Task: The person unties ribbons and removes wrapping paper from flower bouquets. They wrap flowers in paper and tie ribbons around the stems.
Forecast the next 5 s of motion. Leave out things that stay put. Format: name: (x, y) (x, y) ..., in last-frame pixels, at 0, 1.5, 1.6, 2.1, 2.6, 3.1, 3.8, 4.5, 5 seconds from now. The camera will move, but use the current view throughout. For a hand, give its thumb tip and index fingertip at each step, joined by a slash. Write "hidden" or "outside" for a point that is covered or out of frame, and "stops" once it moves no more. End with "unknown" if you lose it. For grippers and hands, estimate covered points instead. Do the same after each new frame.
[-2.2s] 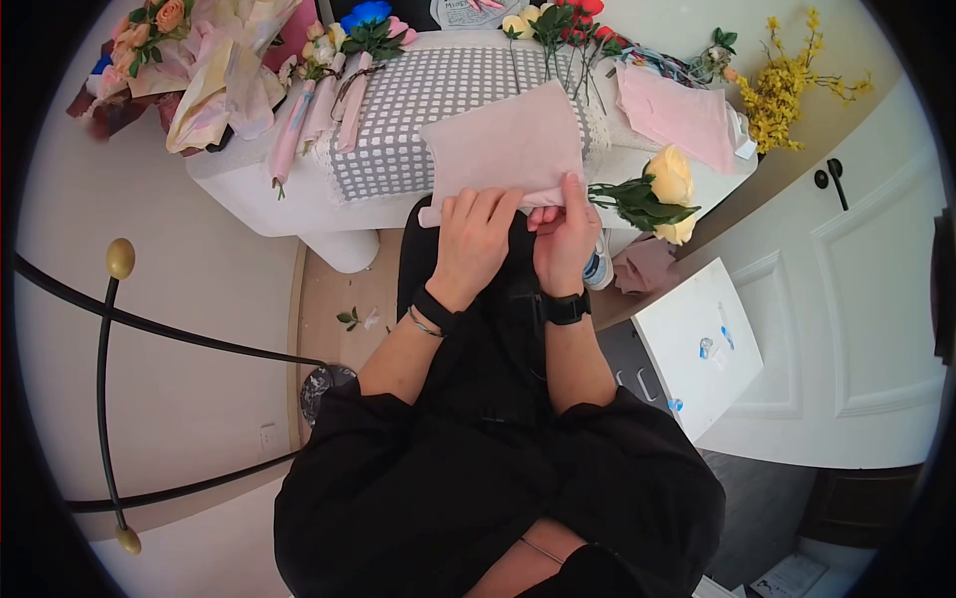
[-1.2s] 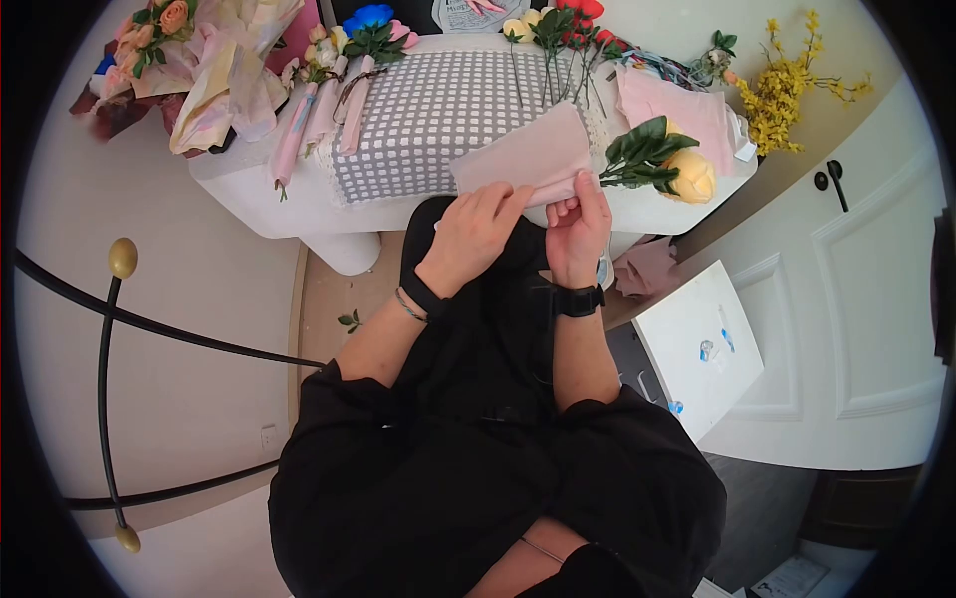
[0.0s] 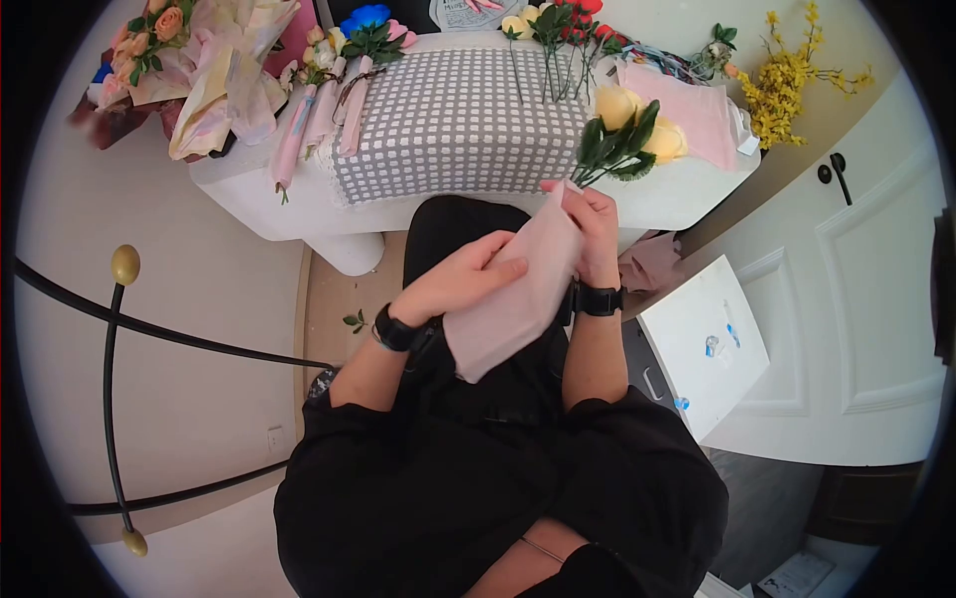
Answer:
bunch of yellow roses: (618, 144) (668, 175) (668, 177) (669, 182) (667, 198) (671, 254) (666, 203) (669, 210) (678, 204)
pink wrapping paper sheet: (520, 292) (504, 173) (500, 162) (510, 180) (506, 174) (522, 150) (513, 154) (519, 160) (538, 179)
left hand: (523, 263)/(528, 248) (508, 272)/(518, 241) (511, 237)/(514, 208) (500, 219)/(506, 205) (530, 197)/(546, 176) (537, 218)/(553, 201) (500, 208)/(513, 192) (527, 204)/(541, 189) (492, 212)/(492, 205)
right hand: (564, 191)/(561, 210) (592, 175)/(581, 188) (588, 178)/(576, 189) (589, 179)/(577, 184) (583, 182)/(575, 178) (549, 211)/(543, 221) (587, 169)/(564, 174) (580, 181)/(567, 190) (602, 175)/(596, 192)

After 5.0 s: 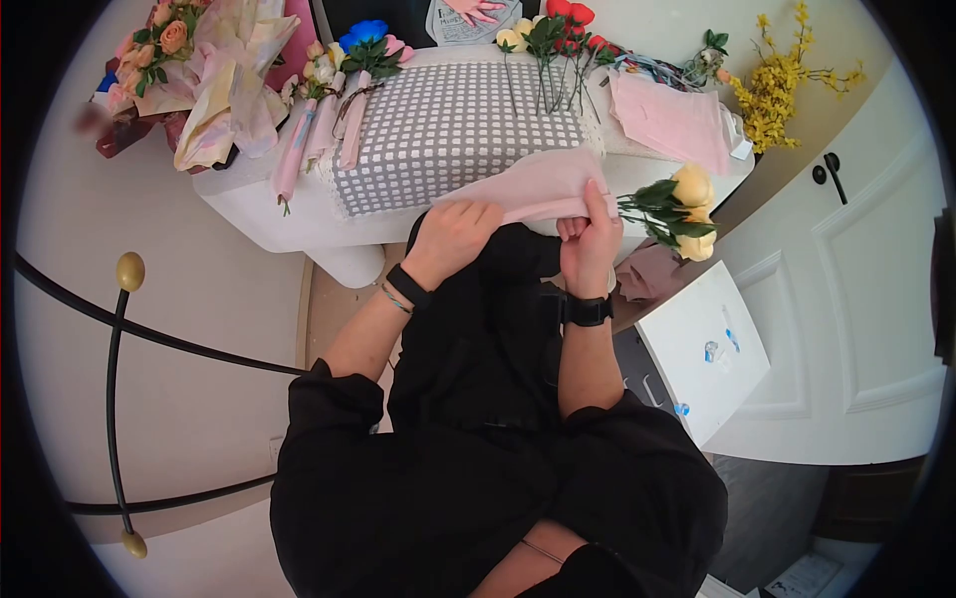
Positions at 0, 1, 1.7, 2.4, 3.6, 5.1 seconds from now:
bunch of yellow roses: (668, 209) (641, 211) (633, 217) (626, 226) (636, 196) (482, 35)
pink wrapping paper sheet: (530, 190) (473, 206) (484, 210) (497, 228) (517, 228) (497, 135)
left hand: (487, 223)/(487, 216) (497, 230)/(507, 206) (486, 231)/(491, 218) (485, 239)/(480, 231) (461, 251)/(480, 214) (499, 105)/(505, 113)
right hand: (592, 184)/(587, 200) (543, 205)/(533, 201) (543, 211)/(554, 202) (521, 218)/(510, 202) (555, 206)/(542, 197) (588, 109)/(580, 102)

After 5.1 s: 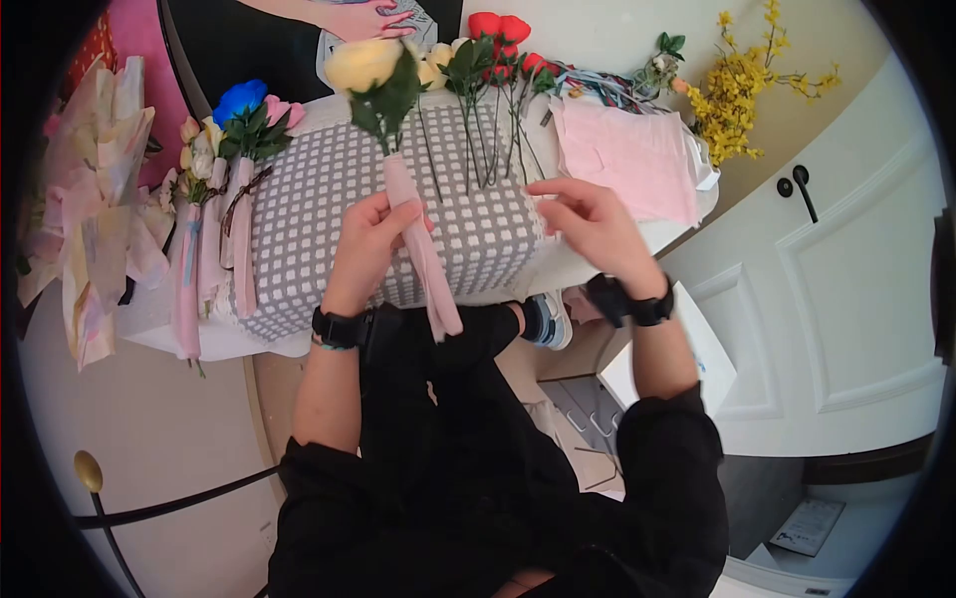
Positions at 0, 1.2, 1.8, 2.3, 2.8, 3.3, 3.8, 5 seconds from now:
bunch of yellow roses: (382, 99) (392, 104) (356, 88) (436, 130) (606, 185) (532, 186) (657, 244) (593, 338)
pink wrapping paper sheet: (421, 251) (413, 237) (401, 241) (401, 225) (495, 283) (464, 256) (517, 321) (533, 352)
light blue ribbon: hidden hidden (647, 136) (648, 291) (475, 259) (463, 296) (521, 343) (519, 368)
left hand: (418, 207)/(427, 213) (413, 208)/(423, 213) (393, 191)/(403, 195) (395, 247)/(396, 240) (493, 303)/(482, 292) (453, 278)/(442, 256) (517, 340)/(523, 325) (501, 363)/(502, 358)
right hand: (545, 206)/(531, 191) (565, 77)/(560, 77) (695, 172)/(686, 164) (710, 350)/(700, 333) (538, 288)/(538, 280) (586, 387)/(574, 376) (577, 380)/(562, 349) (577, 329)/(546, 327)

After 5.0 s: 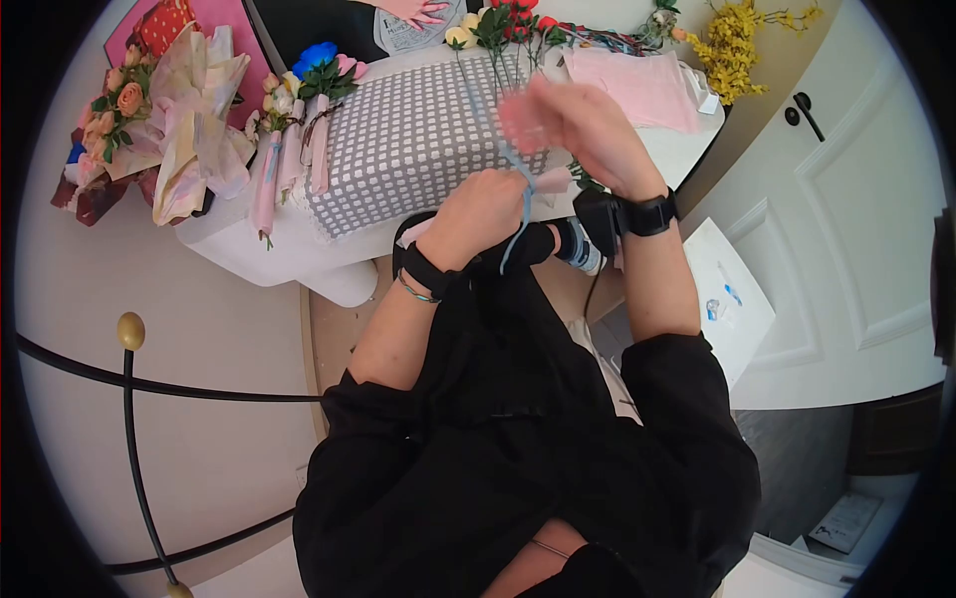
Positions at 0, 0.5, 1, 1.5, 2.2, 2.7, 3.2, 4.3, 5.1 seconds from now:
bunch of yellow roses: (587, 170) (619, 160) (615, 145) (600, 126) (549, 101) (442, 32) (478, 60) (463, 74) (462, 74)
pink wrapping paper sheet: (541, 184) (521, 191) (517, 190) (502, 188) (488, 187) (427, 118) (440, 118) (458, 179) (458, 178)
light blue ribbon: (523, 173) (520, 209) (510, 205) (498, 199) (499, 186) (435, 104) (441, 126) (465, 135) (470, 117)
left hand: (515, 192)/(517, 190) (520, 199)/(520, 202) (517, 196)/(520, 200) (504, 191)/(507, 181) (493, 185)/(493, 168) (409, 100)/(428, 108) (418, 113)/(426, 122) (459, 137)/(470, 131) (458, 134)/(468, 118)
right hand: (543, 105)/(528, 117) (576, 252)/(567, 248) (519, 215)/(508, 178) (526, 207)/(510, 198) (516, 201)/(527, 233) (459, 97)/(463, 106) (461, 137)/(463, 145) (470, 137)/(470, 143) (485, 127)/(487, 136)

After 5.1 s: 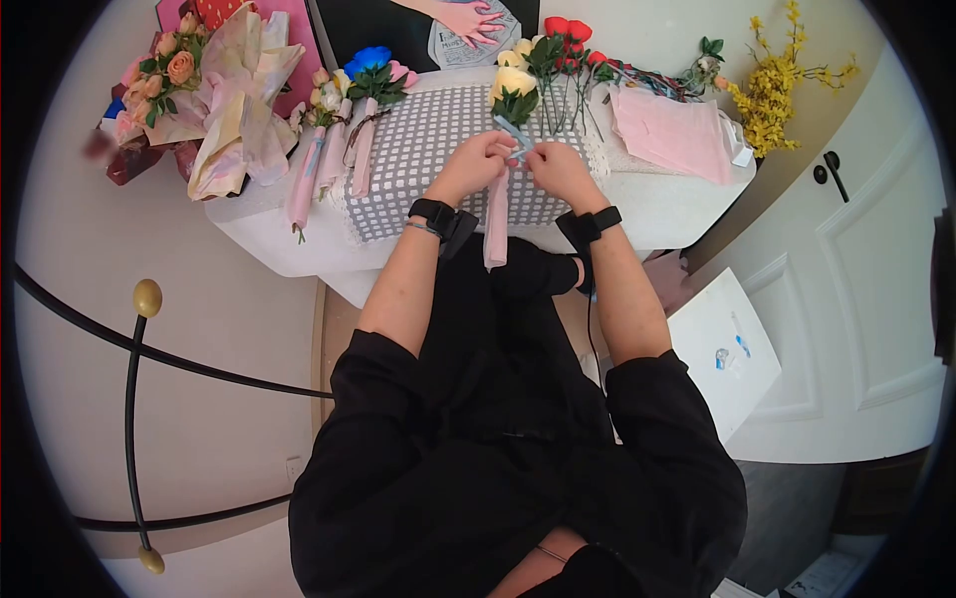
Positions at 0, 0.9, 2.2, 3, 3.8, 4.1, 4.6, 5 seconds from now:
bunch of yellow roses: (514, 102) (520, 102) (512, 102) (500, 103) (496, 99) (504, 90) (424, 63) (450, 72)
pink wrapping paper sheet: (497, 203) (498, 204) (501, 206) (503, 203) (492, 188) (481, 169) (406, 120) (416, 129)
light blue ribbon: (517, 145) (515, 146) (502, 161) (507, 170) (495, 157) (489, 146) (419, 110) (433, 111)
left hand: (504, 160)/(515, 146) (498, 156)/(502, 143) (492, 154)/(486, 158) (468, 155)/(467, 151) (503, 214)/(514, 224) (484, 194)/(489, 207) (411, 145)/(396, 145) (482, 124)/(475, 113)
right hand: (530, 157)/(530, 165) (511, 164)/(513, 176) (515, 173)/(503, 158) (540, 194)/(538, 185) (553, 223)/(554, 214) (550, 231)/(550, 222) (551, 182)/(549, 175) (534, 107)/(542, 105)

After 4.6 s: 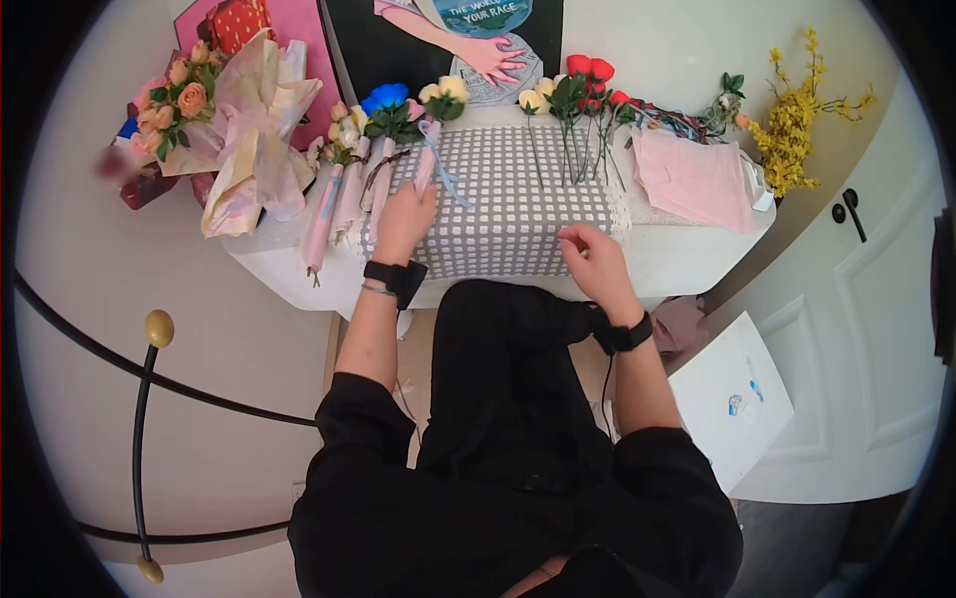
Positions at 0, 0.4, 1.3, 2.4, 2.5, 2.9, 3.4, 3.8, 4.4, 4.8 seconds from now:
bunch of yellow roses: (444, 103) (470, 114) (449, 111) stops
bunch of yellow roses: (553, 102) (553, 102) (551, 99) (557, 94) (553, 95) (526, 68) (523, 37) (535, 59) (508, 55) (484, 54)
left hand: (430, 193)/(414, 191) (502, 174)/(495, 161) (483, 155)/(463, 146) (539, 144)/(538, 153) (540, 144)/(541, 150) (542, 146)/(549, 141) (536, 131)/(539, 131) (524, 146)/(529, 139) (522, 144)/(524, 147) (515, 134)/(519, 137)
right hand: (572, 240)/(569, 231) (555, 155)/(563, 152) (562, 145)/(568, 137) (559, 137)/(573, 139) (555, 137)/(566, 139) (537, 125)/(545, 128) (534, 116)/(541, 113) (524, 128)/(532, 136) (569, 141)/(569, 132) (750, 224)/(758, 233)

